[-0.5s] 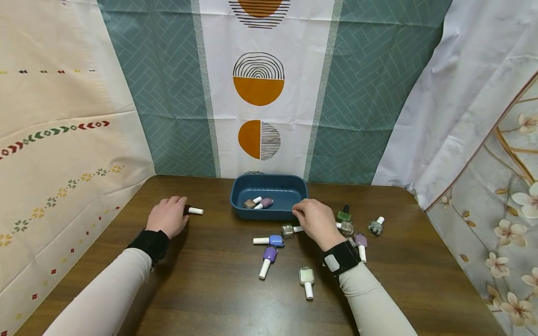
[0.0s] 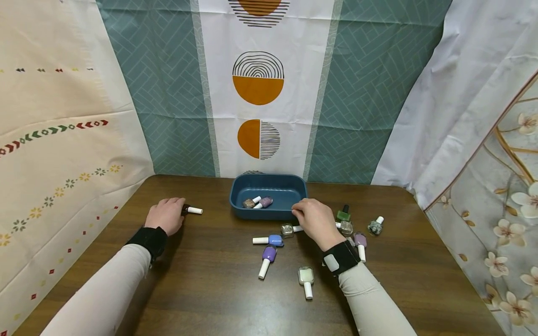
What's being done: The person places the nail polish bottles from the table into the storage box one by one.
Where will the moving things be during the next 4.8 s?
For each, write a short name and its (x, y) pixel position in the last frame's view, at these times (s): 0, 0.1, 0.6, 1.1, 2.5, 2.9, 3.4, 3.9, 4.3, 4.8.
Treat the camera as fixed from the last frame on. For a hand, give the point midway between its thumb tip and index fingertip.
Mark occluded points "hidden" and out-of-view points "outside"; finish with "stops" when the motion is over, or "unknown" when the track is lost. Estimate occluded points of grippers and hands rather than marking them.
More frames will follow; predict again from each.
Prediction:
dark red nail polish bottle with white cap: (192, 210) (192, 210) (191, 210) (192, 208) (192, 207) (191, 207) (195, 203) (200, 195) (207, 192) (218, 189)
left hand: (179, 210) (179, 209) (178, 210) (178, 214) (178, 214) (179, 215) (182, 211) (188, 203) (195, 199) (207, 195)

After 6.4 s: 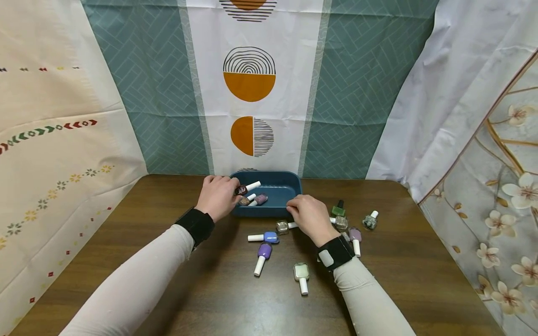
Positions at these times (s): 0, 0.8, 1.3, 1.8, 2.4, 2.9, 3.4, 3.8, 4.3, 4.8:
dark red nail polish bottle with white cap: (248, 188) (259, 195) (261, 197) (260, 199) (260, 202) (259, 203) (259, 204) (259, 205) (260, 205) (265, 205)
left hand: (237, 194) (248, 199) stops

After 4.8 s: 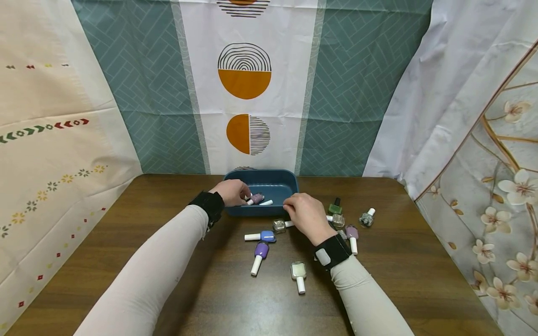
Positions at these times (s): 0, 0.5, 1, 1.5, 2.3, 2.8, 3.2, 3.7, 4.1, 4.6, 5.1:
left hand: (246, 202) (243, 193) (242, 198) (238, 202) (237, 205) stops
right hand: (281, 207) (281, 207) (281, 207) (281, 207) (281, 207) (281, 206) (281, 206) (280, 206) (284, 211) (286, 230) (287, 252)

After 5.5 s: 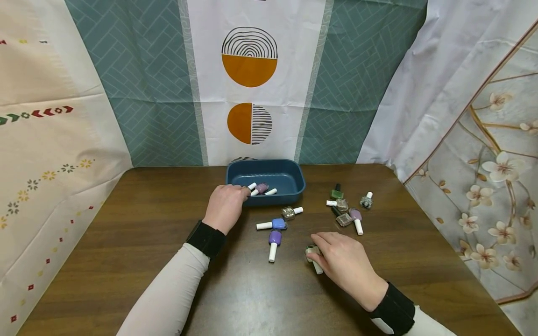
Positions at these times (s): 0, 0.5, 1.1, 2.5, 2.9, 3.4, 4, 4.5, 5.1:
pale green nail polish bottle with white cap: (314, 259) (314, 256) (312, 257) (312, 247) (312, 202) (299, 183) (286, 176) (281, 182) (281, 183)
right hand: (308, 248) (313, 262) (317, 265) (319, 252) (318, 209) (302, 188) (289, 182) (284, 185) (284, 186)

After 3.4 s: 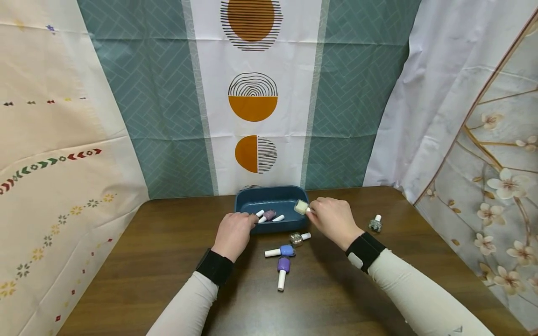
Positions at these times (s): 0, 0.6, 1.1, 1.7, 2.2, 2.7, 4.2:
pale green nail polish bottle with white cap: (304, 208) (292, 202) (288, 208) (288, 209) (288, 212) stops
right hand: (308, 213) (295, 207) (290, 211) (291, 212) (291, 213) (291, 214) (287, 206)

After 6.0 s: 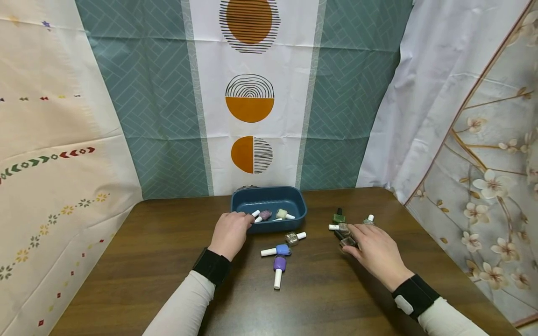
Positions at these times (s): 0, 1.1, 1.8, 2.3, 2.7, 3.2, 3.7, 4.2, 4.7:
glitter nail polish bottle with black cap: (346, 241) (344, 241) (342, 240) (341, 242) (341, 241) (340, 241) (337, 239) (324, 229) (309, 219)
right hand: (344, 238) (345, 246) (342, 245) (342, 244) (341, 243) (340, 244) (336, 240) (321, 232) (307, 220)

